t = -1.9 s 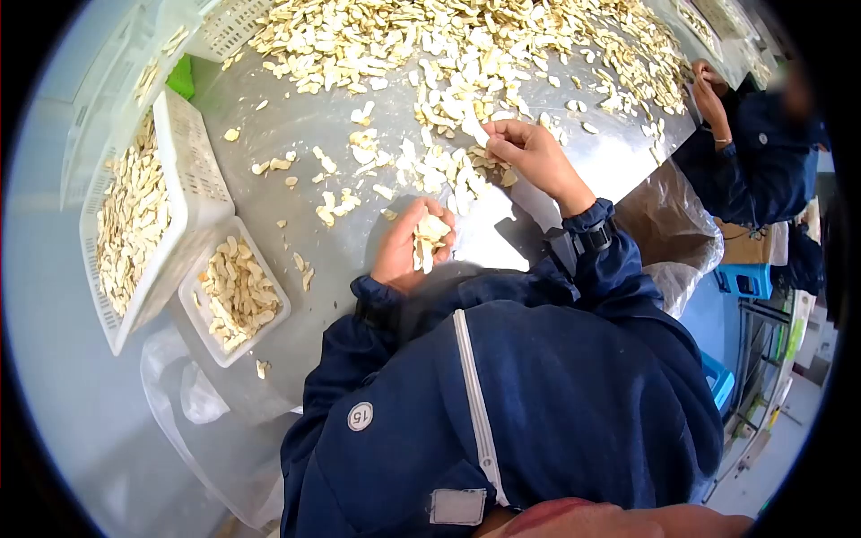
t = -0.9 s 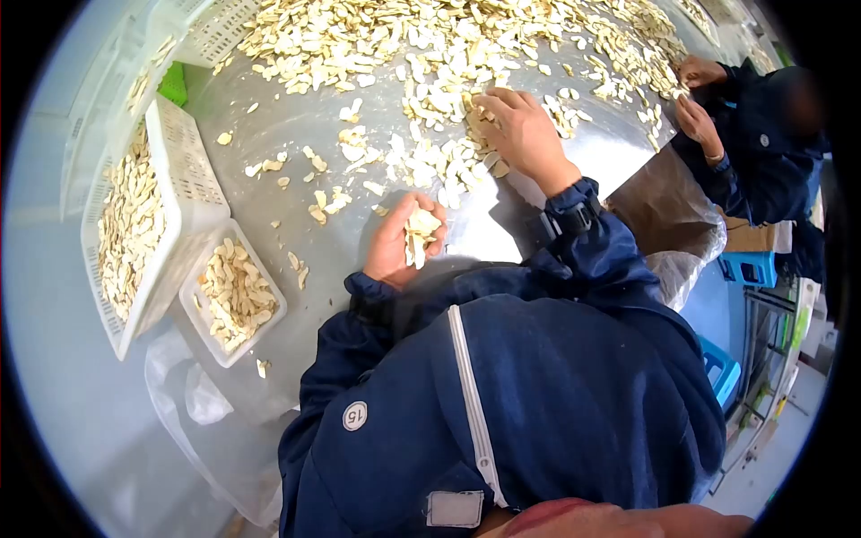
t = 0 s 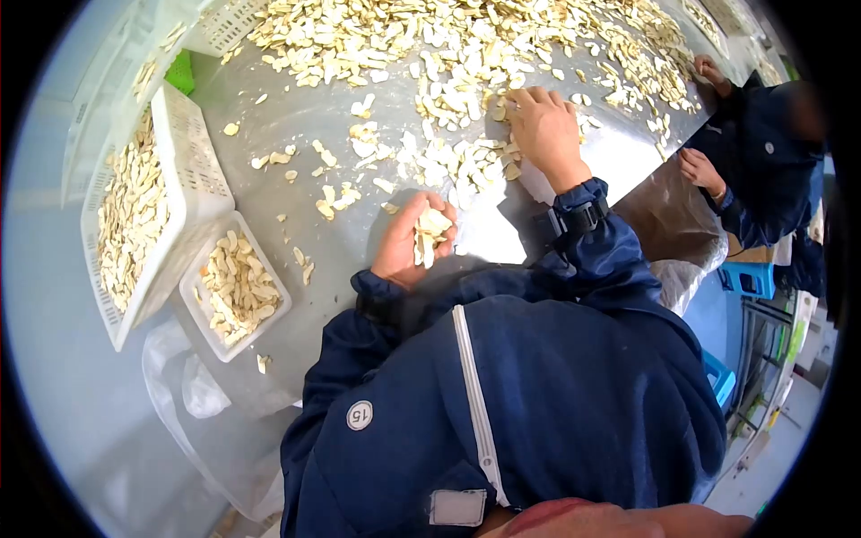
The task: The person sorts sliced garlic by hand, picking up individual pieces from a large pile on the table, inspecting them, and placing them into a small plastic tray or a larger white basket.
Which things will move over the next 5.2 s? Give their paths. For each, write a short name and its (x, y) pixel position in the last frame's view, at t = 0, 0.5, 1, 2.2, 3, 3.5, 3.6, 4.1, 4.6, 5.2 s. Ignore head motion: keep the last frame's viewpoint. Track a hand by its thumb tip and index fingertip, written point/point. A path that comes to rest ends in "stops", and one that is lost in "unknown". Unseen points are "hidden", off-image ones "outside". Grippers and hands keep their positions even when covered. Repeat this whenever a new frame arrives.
large handful of garlic slices: (429, 234) (429, 234) (427, 226) (418, 234) (451, 273) (429, 243) (420, 244) (417, 263) (413, 268) (416, 262)
left hand: (417, 196)/(435, 208) (416, 195)/(435, 207) (393, 193)/(430, 190) (406, 195)/(423, 196) (455, 236)/(473, 252) (420, 203)/(440, 218) (409, 206)/(430, 219) (408, 228)/(432, 245) (426, 260)/(431, 254) (407, 223)/(424, 238)
right hand: (515, 108)/(512, 98) (482, 110)/(476, 96) (438, 175)/(420, 163) (476, 200)/(474, 198) (445, 221)/(437, 219) (500, 165)/(498, 154) (497, 169)/(496, 159) (416, 176)/(414, 166) (467, 147)/(461, 137) (453, 172)/(451, 162)

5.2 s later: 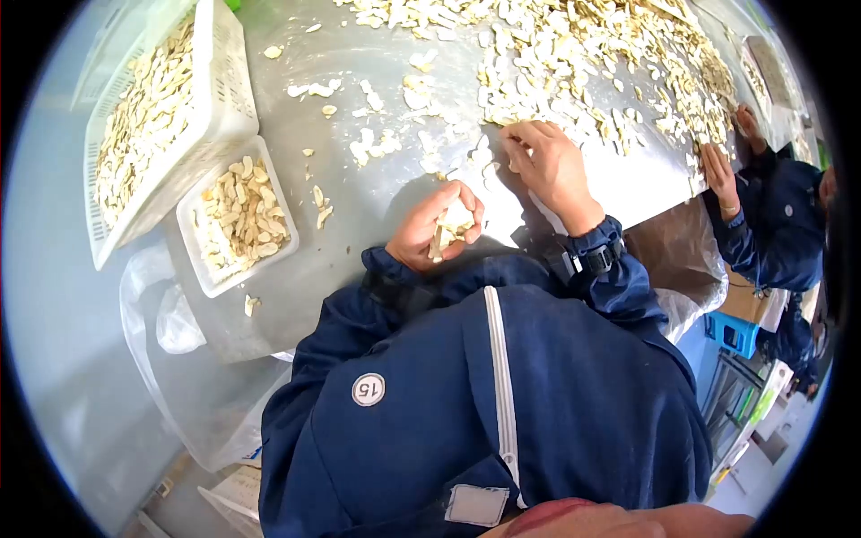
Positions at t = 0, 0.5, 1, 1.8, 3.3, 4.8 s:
small pale garlic slice: hidden (505, 145) (486, 181) hidden hidden hidden
left hand: (451, 185)/(465, 205) (440, 175)/(468, 194) (441, 181)/(470, 192) (164, 91)/(167, 63) (479, 168)/(486, 153) (493, 170)/(508, 176)
right hand: (508, 146)/(507, 136) (511, 154)/(503, 136) (501, 188)/(494, 162) (508, 224)/(499, 206) (528, 196)/(526, 163) (568, 153)/(568, 140)

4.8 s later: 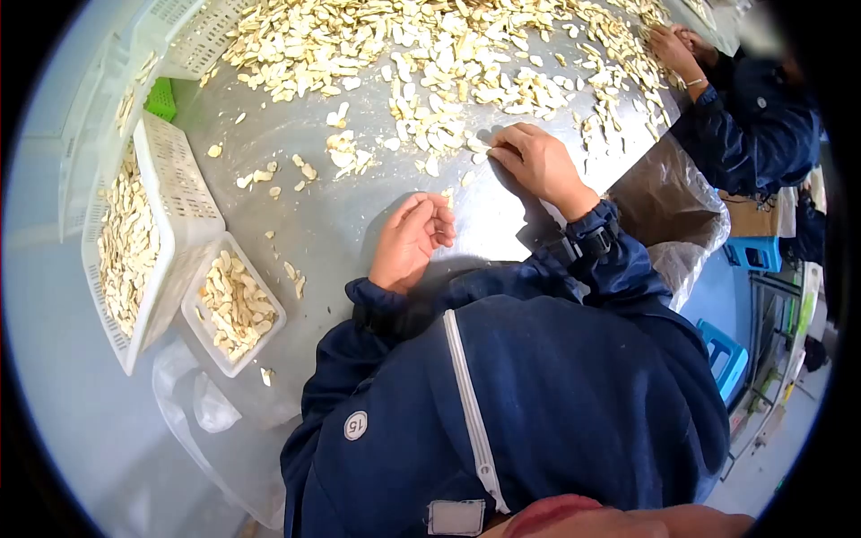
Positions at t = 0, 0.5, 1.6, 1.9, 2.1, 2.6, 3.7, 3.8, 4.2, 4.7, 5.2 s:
small bunch of garlic slices: hidden (473, 158) (444, 217) (447, 206) stops
left hand: (425, 202)/(443, 202) (423, 201)/(448, 200) (438, 207)/(448, 196) (438, 195)/(450, 193) stops
right hand: (497, 155)/(494, 141) (489, 164)/(481, 156) (506, 150)/(500, 134) (604, 144)/(605, 129) (632, 133)/(636, 122) (644, 125)/(644, 115) (649, 139)/(653, 127) (632, 132)/(640, 117) (659, 151)/(663, 148) (667, 117)/(667, 116) (601, 102)/(605, 82)

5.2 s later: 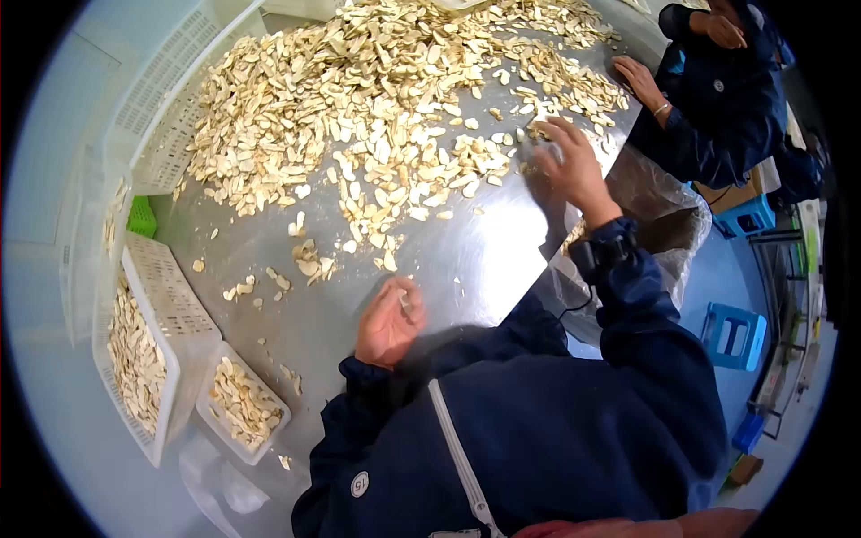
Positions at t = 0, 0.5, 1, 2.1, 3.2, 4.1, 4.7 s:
right hand: (541, 151)/(541, 127) (541, 162)/(536, 151) (488, 194)/(480, 187) (517, 180)/(518, 172) (480, 234)/(480, 227) (446, 247)/(451, 238) (536, 181)/(534, 168)

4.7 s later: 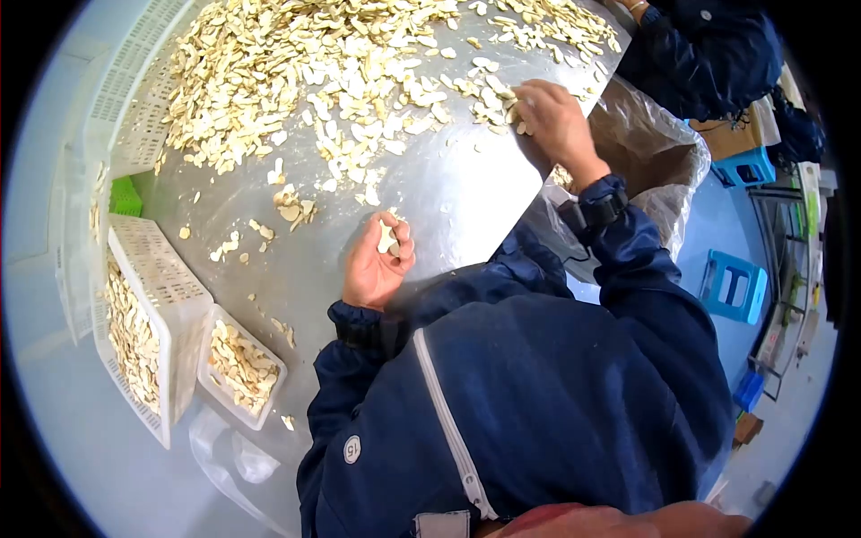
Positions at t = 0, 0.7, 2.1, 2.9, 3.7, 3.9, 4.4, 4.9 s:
small bunch of garlic slices: (387, 238) (390, 237) (385, 244) (382, 246) (378, 251) (385, 249) (381, 255) (382, 245)
right hand: (520, 104)/(516, 91) (533, 88)/(532, 76) (577, 111)/(579, 102) (401, 95)/(384, 88) (332, 103)/(342, 94) (269, 245)/(244, 233) (383, 155)/(360, 137) (453, 71)/(443, 61)

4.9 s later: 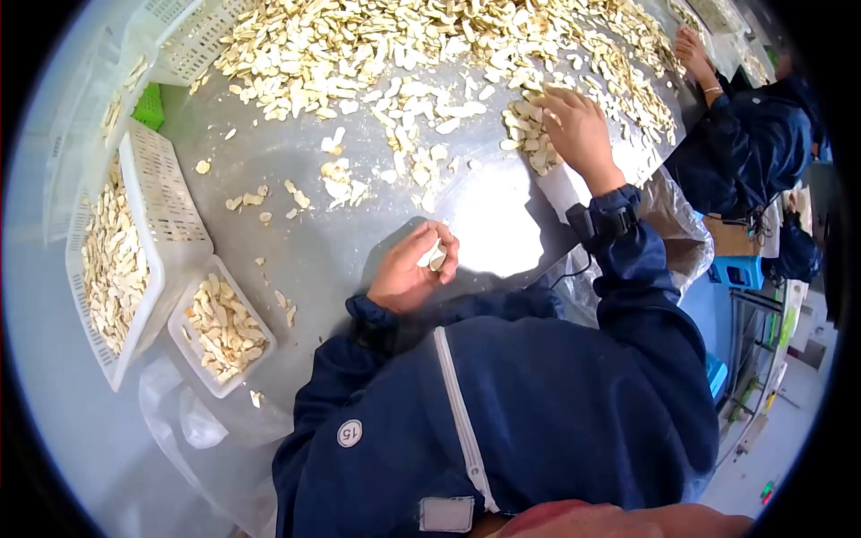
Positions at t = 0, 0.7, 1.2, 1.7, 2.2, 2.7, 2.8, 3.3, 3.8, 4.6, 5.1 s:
right hand: (544, 114)/(539, 101) (489, 152)/(487, 147) (450, 136)/(447, 124) (439, 152)/(438, 144) (485, 190)/(477, 170) (483, 159)/(480, 149) (478, 167)/(476, 156) (554, 165)/(554, 157) (530, 168)/(533, 163) (530, 186)/(532, 181) (404, 199)/(406, 186)

